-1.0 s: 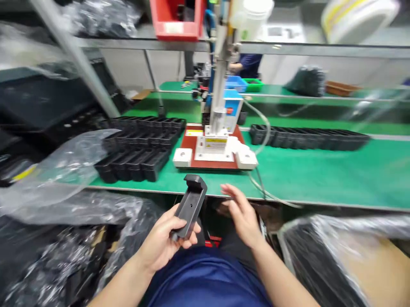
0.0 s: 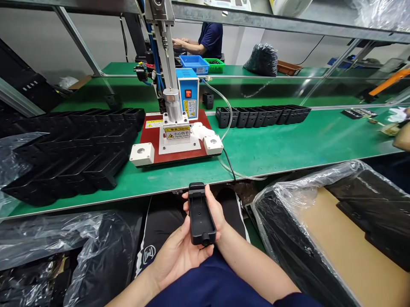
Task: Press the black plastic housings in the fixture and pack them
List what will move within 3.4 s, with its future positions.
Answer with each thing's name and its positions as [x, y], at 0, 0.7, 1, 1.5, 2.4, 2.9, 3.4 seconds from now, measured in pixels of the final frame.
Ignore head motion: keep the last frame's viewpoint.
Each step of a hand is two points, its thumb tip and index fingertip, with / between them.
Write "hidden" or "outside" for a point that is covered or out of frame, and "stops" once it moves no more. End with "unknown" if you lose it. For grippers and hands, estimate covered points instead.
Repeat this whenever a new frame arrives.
black L-shaped plastic cover: [201, 214] [197, 216] [197, 215] [201, 212] [196, 214] [189, 214] [177, 220]
left hand: [191, 217]/[209, 218] [204, 228]/[202, 215] [207, 230]/[201, 217] [206, 232]/[195, 211] [188, 221]/[184, 206] [176, 219]/[177, 210] [181, 218]/[170, 202]

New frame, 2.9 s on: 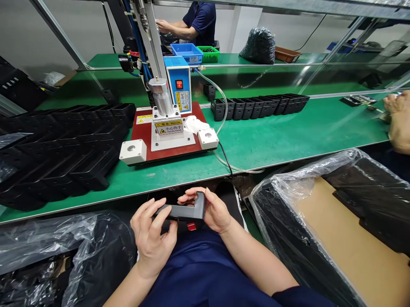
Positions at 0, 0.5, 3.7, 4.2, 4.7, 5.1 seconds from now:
black L-shaped plastic cover: [184, 211] [171, 219] [159, 78] [159, 78] [170, 81] [170, 80]
left hand: [171, 217]/[170, 208] [176, 215]/[164, 200] outside [112, 108]/[101, 89] [160, 72]/[166, 76] [161, 81]/[165, 72]
right hand: [206, 189]/[188, 192] [203, 207]/[174, 199] unknown

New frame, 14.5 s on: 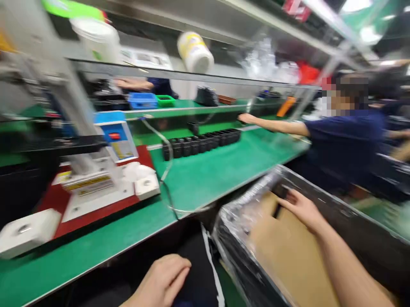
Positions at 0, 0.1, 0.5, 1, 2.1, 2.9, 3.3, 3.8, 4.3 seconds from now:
black hollow plastic housing: hidden [259, 202] [152, 235] [112, 303] [90, 134] [94, 134] [96, 135] [93, 136] [93, 136]
left hand: [186, 272]/[193, 267] [189, 267]/[196, 251] [140, 264]/[136, 226] [81, 290]/[89, 279] [53, 127]/[71, 124] [55, 131]/[71, 127] [57, 132]/[75, 128] [39, 208]/[43, 195] [53, 231]/[43, 217]

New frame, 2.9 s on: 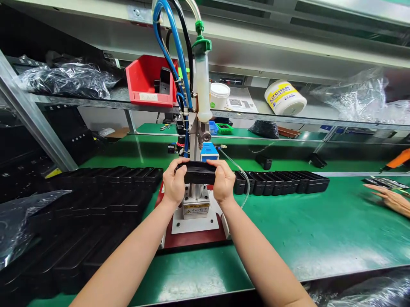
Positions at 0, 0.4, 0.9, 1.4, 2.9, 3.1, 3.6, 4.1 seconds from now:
black L-shaped plastic cover: [199, 180] [199, 180] [199, 180] [199, 180] [196, 181] [196, 179] [195, 184] [201, 213]
black hollow plastic housing: [199, 169] [199, 169] [196, 169] [196, 169] [197, 168] [198, 166] [196, 172] [200, 195]
left hand: [183, 166]/[189, 162] [183, 166]/[189, 162] [160, 232]/[160, 218] [155, 253]/[155, 237] [184, 174]/[184, 163] [184, 172]/[182, 160] [183, 179]/[178, 166] [190, 215]/[181, 183]
right hand: [219, 167]/[205, 164] [218, 167]/[205, 164] [242, 218]/[237, 205] [235, 236]/[234, 224] [209, 175]/[208, 164] [210, 174]/[209, 163] [216, 177]/[214, 166] [227, 178]/[214, 178]

